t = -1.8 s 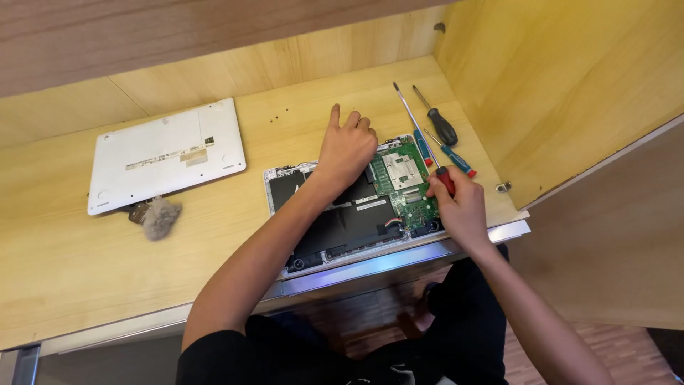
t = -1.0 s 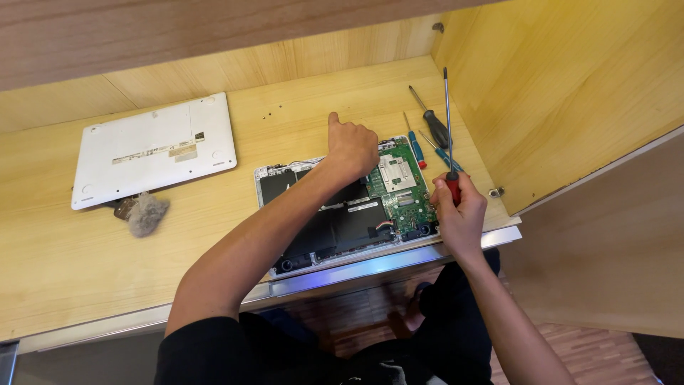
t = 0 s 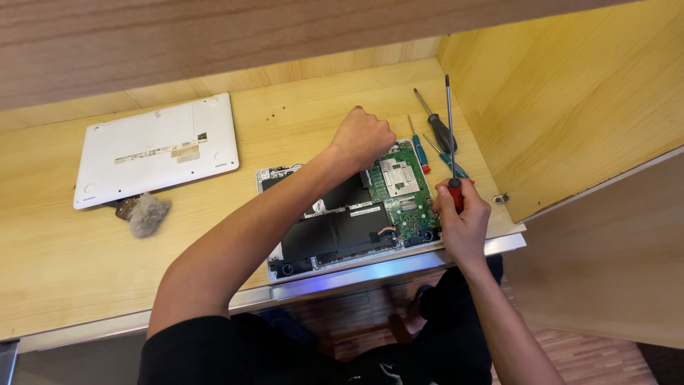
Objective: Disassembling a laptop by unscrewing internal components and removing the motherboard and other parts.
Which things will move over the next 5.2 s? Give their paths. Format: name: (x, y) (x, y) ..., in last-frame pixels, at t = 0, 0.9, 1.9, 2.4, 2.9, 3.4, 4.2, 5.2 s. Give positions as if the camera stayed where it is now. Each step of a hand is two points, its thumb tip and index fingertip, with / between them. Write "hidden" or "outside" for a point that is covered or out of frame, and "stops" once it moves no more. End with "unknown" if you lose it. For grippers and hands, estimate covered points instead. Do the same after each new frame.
long red-handled screwdriver: (454, 182) (443, 181) (442, 181) stops
left hand: (366, 150)/(376, 147) (377, 157)/(373, 146) (364, 149)/(365, 147) (372, 150)/(374, 147) (373, 147)/(363, 141) (363, 149)/(362, 144) stops

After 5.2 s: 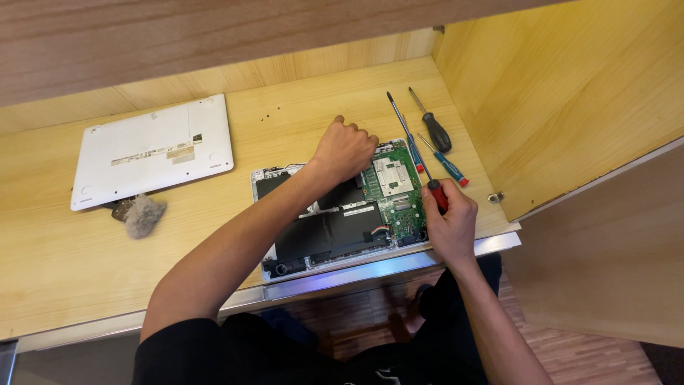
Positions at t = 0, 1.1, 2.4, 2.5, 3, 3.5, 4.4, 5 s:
long red-handled screwdriver: (433, 183) (433, 183) (459, 166) (474, 158) (462, 142) (455, 137) (447, 143) (451, 151)
left hand: (362, 150)/(362, 147) (361, 144)/(354, 147) (296, 105)/(297, 96) (373, 127)/(376, 104) (434, 179)/(436, 170) (434, 177)/(439, 169) (432, 178)/(438, 174) (437, 183)/(438, 182)
right hand: (428, 190)/(424, 195) (428, 190)/(424, 196) (461, 180)/(463, 165) (485, 174)/(473, 152) (464, 141)/(457, 145) (463, 134)/(454, 146) (458, 141)/(452, 156) (463, 149)/(468, 161)

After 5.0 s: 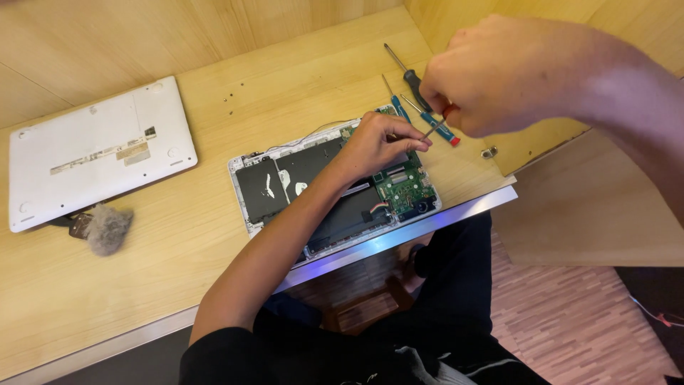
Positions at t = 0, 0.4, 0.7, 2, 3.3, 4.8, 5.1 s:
long red-handled screwdriver: (449, 112) (451, 114) (434, 122) (433, 119) (446, 92) stops
left hand: (431, 150)/(432, 147) (423, 144)/(436, 136) (423, 143)/(429, 140) (425, 138)/(431, 146) (432, 141)/(437, 140) (434, 138)/(434, 132) (433, 139)/(431, 134)
right hand: (463, 109)/(468, 122) (482, 101)/(471, 117) (458, 112)/(463, 119) (455, 99)/(464, 100) (449, 86)/(472, 86) (425, 117)/(418, 117) (424, 117)/(419, 118)

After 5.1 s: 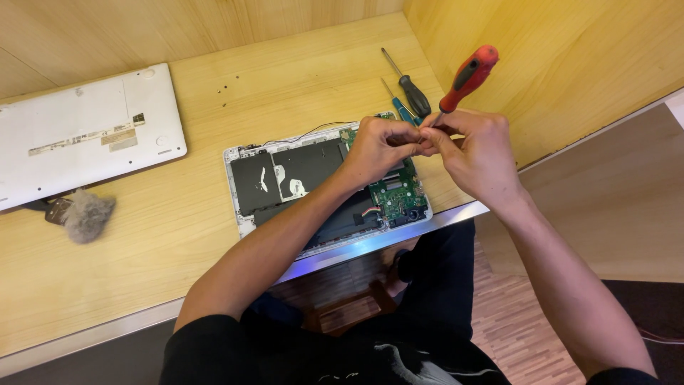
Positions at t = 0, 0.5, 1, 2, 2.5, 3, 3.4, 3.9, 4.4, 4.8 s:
long red-handled screwdriver: (449, 104) (445, 101) (454, 98) (458, 103) (463, 112) (452, 111) (520, 140) (556, 218) (543, 221) (488, 212)
left hand: (430, 149)/(428, 144) (424, 151)/(431, 145) (428, 153)/(438, 133) (420, 155)/(425, 145) (419, 160)/(419, 147) (420, 160)/(423, 152) (394, 156)/(396, 158) (403, 145)/(399, 164) (377, 121)/(369, 128) (206, 90)/(203, 94)
right hand: (424, 128)/(418, 128) (426, 131)/(414, 126) (425, 130)/(425, 123) (432, 133)/(429, 119) (429, 139)/(425, 130) (429, 138)/(421, 129) (476, 138)/(476, 137) (515, 194)/(515, 198) (503, 200)/(502, 200) (457, 190)/(458, 186)

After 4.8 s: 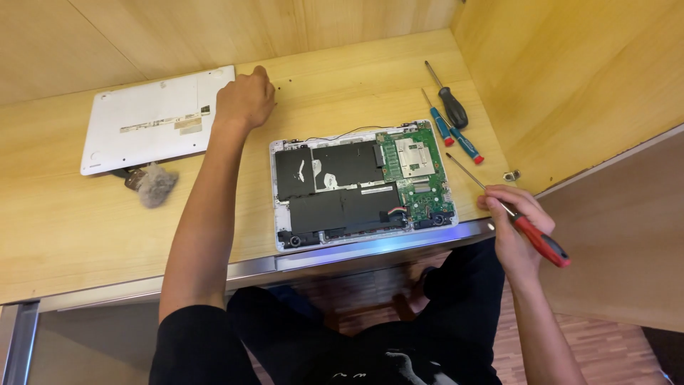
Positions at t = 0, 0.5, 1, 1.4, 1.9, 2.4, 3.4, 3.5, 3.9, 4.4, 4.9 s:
long red-handled screwdriver: (518, 220) (521, 221) (570, 241) (575, 181) (481, 61) (461, 52) (458, 60) (451, 58) (441, 69) (438, 68) (442, 51)
left hand: (265, 87)/(262, 91) (253, 102)/(257, 102) (371, 164)/(364, 127) (360, 172)/(358, 140) (440, 104)/(450, 105) (433, 103)/(446, 92) (433, 104)/(440, 102) (435, 103)/(446, 89) (427, 104)/(433, 106) (433, 104)/(433, 99) (435, 103)/(425, 104)
right hand: (488, 196)/(489, 192) (492, 196)/(491, 191) (580, 237)/(559, 214) (601, 199)/(564, 172) (483, 46)/(479, 60) (473, 41)/(464, 43) (492, 48)/(495, 64) (497, 41)/(476, 44) (425, 58)/(424, 38) (466, 54)/(449, 65) (434, 39)/(457, 40)

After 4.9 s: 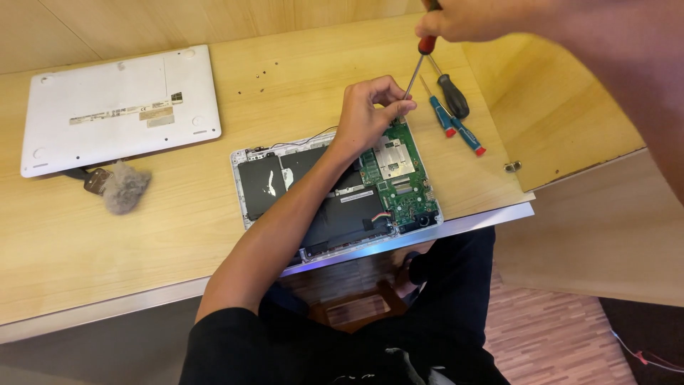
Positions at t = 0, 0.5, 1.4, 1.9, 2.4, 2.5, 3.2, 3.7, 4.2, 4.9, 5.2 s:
long red-handled screwdriver: (426, 46) (413, 54) (411, 55) (407, 92) (412, 90) (412, 89) (487, 27) (455, 51) (427, 95) (434, 73) (474, 64)
green motherboard: (399, 171) (399, 171) (399, 171) (399, 171) (399, 171) (399, 171) (399, 171) (399, 171) (399, 171) (394, 157) (385, 130)
left hand: (418, 104)/(408, 106) (410, 102)/(424, 93) (412, 110)/(419, 104) (416, 124)/(409, 77) (391, 120)/(399, 103) (394, 115)/(398, 106) (243, 77)/(236, 76) (276, 119)/(271, 97) (367, 167)/(344, 149) (360, 135)/(344, 135) (346, 111)/(332, 109)
right hand: (418, 33)/(443, 35) (436, 40)/(431, 56) (401, 88)/(396, 87) (408, 80)/(411, 54) (431, 62)/(439, 38) (434, 62)/(444, 38) (452, 44)/(460, 32) (439, 54)/(437, 47) (413, 62)/(405, 64) (426, 58)/(418, 68) (450, 46)/(442, 71)

